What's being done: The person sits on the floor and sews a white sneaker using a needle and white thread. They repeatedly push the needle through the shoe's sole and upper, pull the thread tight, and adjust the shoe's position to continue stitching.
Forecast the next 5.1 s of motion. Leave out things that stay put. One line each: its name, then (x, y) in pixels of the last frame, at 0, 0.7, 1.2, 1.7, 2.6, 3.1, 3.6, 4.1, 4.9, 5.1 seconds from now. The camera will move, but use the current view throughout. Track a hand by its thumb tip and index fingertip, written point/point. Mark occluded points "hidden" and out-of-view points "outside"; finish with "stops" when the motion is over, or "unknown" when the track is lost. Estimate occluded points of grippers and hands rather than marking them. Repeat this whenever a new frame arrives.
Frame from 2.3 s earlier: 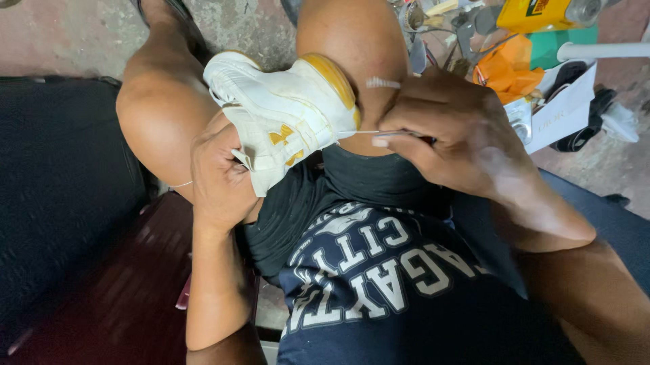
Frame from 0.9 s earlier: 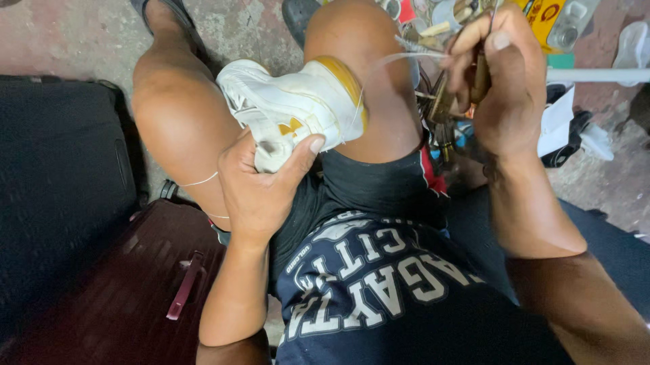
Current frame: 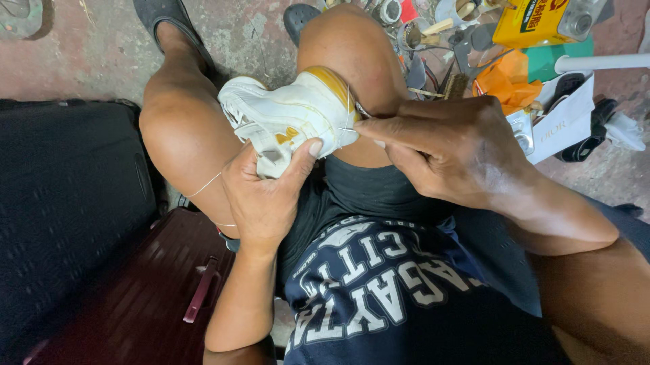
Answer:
white sneaker with gold sole: (288, 114) (290, 115) (291, 113) (294, 113) (297, 116) (297, 116) (289, 117) (289, 130) stops
brass-handled sewing awl: (351, 129) (353, 131) (355, 133) (357, 131) (364, 135) (378, 131) (391, 127) (405, 122) hidden hidden
white thread: (206, 185) (206, 185) (206, 185) (206, 185) (206, 185) (206, 185) (206, 185) (175, 212) (198, 197) (198, 200)
left hand: (314, 144)/(302, 132) (321, 149)/(315, 140) (316, 148)/(312, 138) (320, 148)/(313, 139) (326, 150)/(318, 143) (329, 150)/(321, 144) (306, 164)/(294, 157) (255, 209)/(226, 188) (299, 162)/(315, 154) (306, 165)/(319, 155)
right hand: (385, 137)/(363, 125) (385, 138)/(379, 126) (390, 137)/(371, 128) (396, 138)/(380, 122) (395, 137)/(374, 128) (397, 153)/(390, 135) (356, 147)/(374, 139) (380, 134)/(390, 121) (366, 155)/(371, 139) (365, 156)/(379, 144)

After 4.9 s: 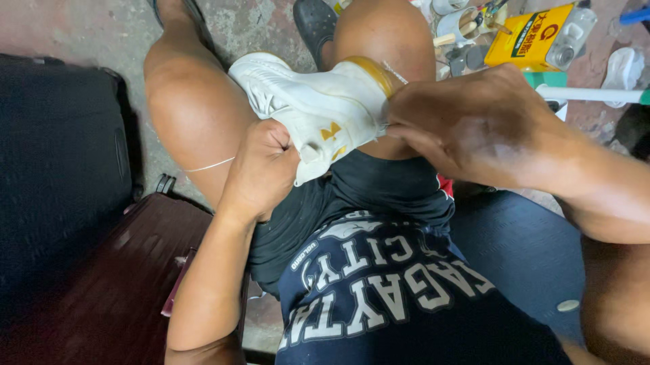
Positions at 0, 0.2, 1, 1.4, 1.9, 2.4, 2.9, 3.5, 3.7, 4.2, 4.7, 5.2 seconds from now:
white sneaker with gold sole: (315, 105) (310, 107) (318, 104) (318, 103) (319, 108) (316, 105) (312, 100) (306, 87) (306, 87) (260, 102) (266, 120) (291, 130)
white thread: (210, 165) (210, 169) (213, 168) (211, 172) (217, 167) (380, 126) (379, 128) (336, 133) (293, 143) (364, 138) (343, 172) (365, 175)
left hand: (312, 143)/(330, 137) (320, 148)/(334, 139) (313, 147)/(329, 143) (308, 147)/(330, 143) (314, 143)/(323, 145) (312, 137)/(329, 135) (288, 158)/(281, 143) (299, 148)/(292, 140) (256, 167)/(227, 124) (317, 176)/(290, 110) (360, 171)/(314, 97) (380, 180)/(308, 92)
right hand: (393, 137)/(401, 121) (390, 140)/(407, 128) (414, 133)/(412, 119) (401, 128)/(424, 113) (411, 119)/(433, 107) (409, 133)/(448, 104) (409, 147)/(418, 113) (368, 200)/(368, 136) (354, 187)/(348, 102) (405, 143)/(409, 141) (307, 136)/(296, 105) (329, 88)/(319, 50)

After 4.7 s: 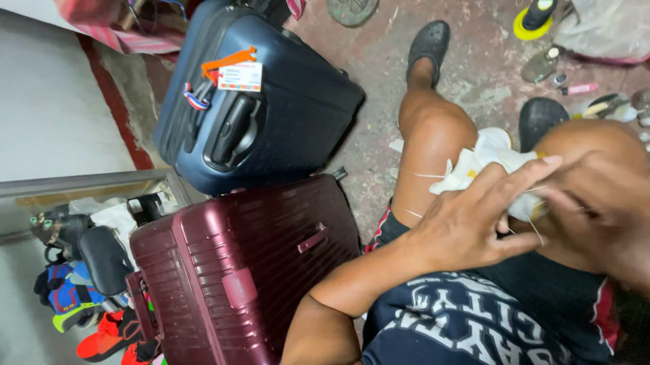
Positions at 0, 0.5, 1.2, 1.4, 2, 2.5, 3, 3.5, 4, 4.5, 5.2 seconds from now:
white sneaker with gold sole: (492, 164) (510, 179) (507, 163) (504, 160) (504, 162) (526, 173) (528, 176) (537, 176) (563, 162) (551, 182) (543, 170)
brass-handled sewing awl: hidden hidden hidden (578, 229) (578, 208) (646, 225) (621, 227) (627, 244) (649, 220) outside outside
white thread: (534, 229) (549, 245) (526, 213) (556, 208) (410, 179) (411, 165) (419, 171) (428, 169) (456, 163) (630, 173) outside
left hand: (537, 244)/(545, 167) (558, 259)/(543, 162) (529, 228)/(519, 135) (465, 191)/(465, 149) (374, 170)/(348, 191) (474, 194)/(476, 179) (483, 192)/(463, 193) (507, 216)/(525, 192) (501, 219)/(530, 202) (491, 254)/(508, 236) (488, 242)/(500, 228)
right hand: (504, 193)/(511, 167) (544, 170)/(554, 139) (542, 218)/(549, 186) (566, 234)/(553, 190) (515, 207)/(544, 177) (564, 212)/(604, 186) (550, 227)/(590, 184) (562, 256)/(638, 176) outside (636, 214)/(610, 137) outside

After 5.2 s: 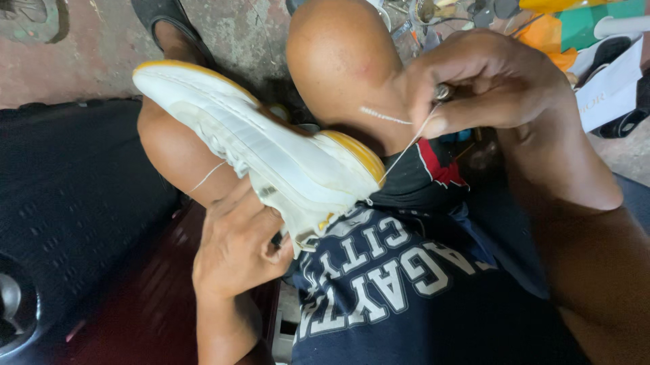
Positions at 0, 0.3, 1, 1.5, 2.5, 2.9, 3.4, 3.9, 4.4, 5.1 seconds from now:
white sneaker with gold sole: (268, 148) (273, 136) (270, 150) (263, 156) (266, 169) (287, 158) (314, 144) (302, 136) (303, 141) (304, 146)
brass-handled sewing awl: (443, 93) (456, 143) (454, 176) (421, 178) (429, 124) (491, 86) (422, 125) (364, 158) (366, 160) (373, 159)
white thread: (404, 152) (449, 135) (386, 185) (197, 218) (192, 238) (410, 149) (380, 196) stops
left hand: (296, 228)/(292, 212) (294, 219)/(292, 192) (301, 188)/(307, 185) (321, 190)/(291, 207) (311, 208)/(286, 181) (361, 184)/(344, 169) (303, 171)/(296, 148) (309, 174)/(302, 156) (323, 173)/(315, 155) (335, 179)/(328, 164)
right hand: (421, 127)/(421, 128) (465, 110)/(457, 133) (406, 182)/(416, 181) (398, 171)/(398, 177) (400, 114)/(403, 138) (493, 99)/(450, 106) (402, 172)/(386, 154) (393, 174)/(380, 156) (396, 183)/(379, 158) (401, 162)/(389, 153)

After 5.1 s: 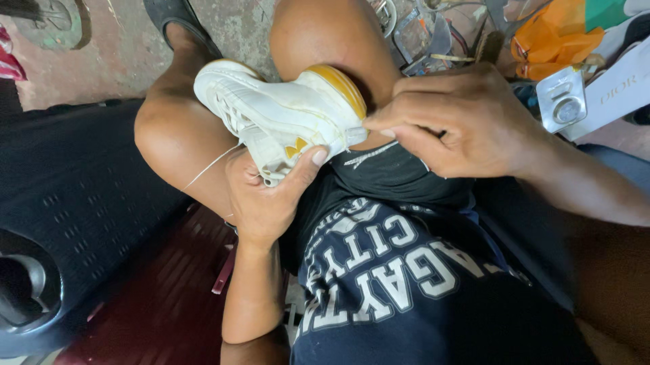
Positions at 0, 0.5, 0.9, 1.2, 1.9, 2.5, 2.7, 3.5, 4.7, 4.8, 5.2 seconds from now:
white sneaker with gold sole: (282, 112) (280, 109) (275, 105) (279, 115) (299, 109) (299, 107) (292, 110) (291, 129) (293, 130) (293, 129) (292, 124)
brass-handled sewing awl: (357, 127) hidden hidden hidden (434, 105) (438, 110) (391, 123) hidden hidden hidden hidden
white thread: (213, 164) (213, 164) (213, 164) (208, 154) (217, 173) (228, 213) (281, 178) (210, 181) stops
left hand: (321, 150)/(314, 136) (335, 146)/(321, 134) (338, 140)/(326, 130) (211, 194)/(218, 198) (219, 186)/(217, 187) (181, 233)/(198, 231) (251, 183)/(262, 179) (299, 153)/(313, 141) (297, 155)/(314, 155) (299, 155)/(315, 154) (298, 163)/(310, 151)
right hand: (388, 130)/(374, 120) (395, 139)/(385, 120) (368, 128)/(374, 117) (376, 127)/(393, 118) (401, 111)/(414, 102) (404, 116)/(412, 104) (404, 120)/(405, 111) (356, 140)/(352, 137) (363, 154)/(350, 127) (355, 143)/(348, 130) (340, 151)/(378, 117)

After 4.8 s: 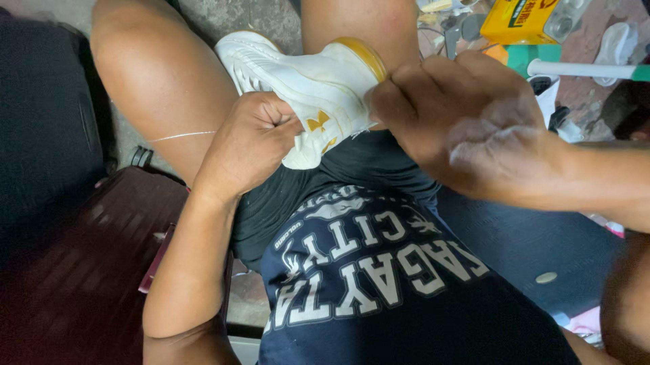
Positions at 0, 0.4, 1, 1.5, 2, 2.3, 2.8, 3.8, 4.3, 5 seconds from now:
white sneaker with gold sole: (303, 93) (300, 88) (300, 87) (298, 93) (281, 77) (293, 72) (290, 54) (282, 45) (292, 80) (275, 99)
white thread: (185, 135) (179, 140) (183, 132) (379, 96) (352, 108) (202, 109) (356, 150) (299, 140) (332, 11) (333, 12)
left hand: (304, 123)/(321, 126) (297, 133)/(314, 122) (288, 124)/(299, 134) (266, 130)/(283, 116) (315, 143)/(294, 114) (303, 119)/(297, 115) (298, 129)/(304, 87) (348, 147)/(284, 50) (358, 152)/(250, 45) (216, 144)/(209, 111)
right hand: (390, 111)/(389, 95) (368, 120)/(418, 89) (402, 98)/(402, 83) (396, 115)/(413, 78) (363, 133)/(380, 113) (343, 150)/(376, 126) (455, 150)/(449, 173) (333, 134)/(330, 113) (449, 38)/(440, 46) (325, 165)/(318, 105)

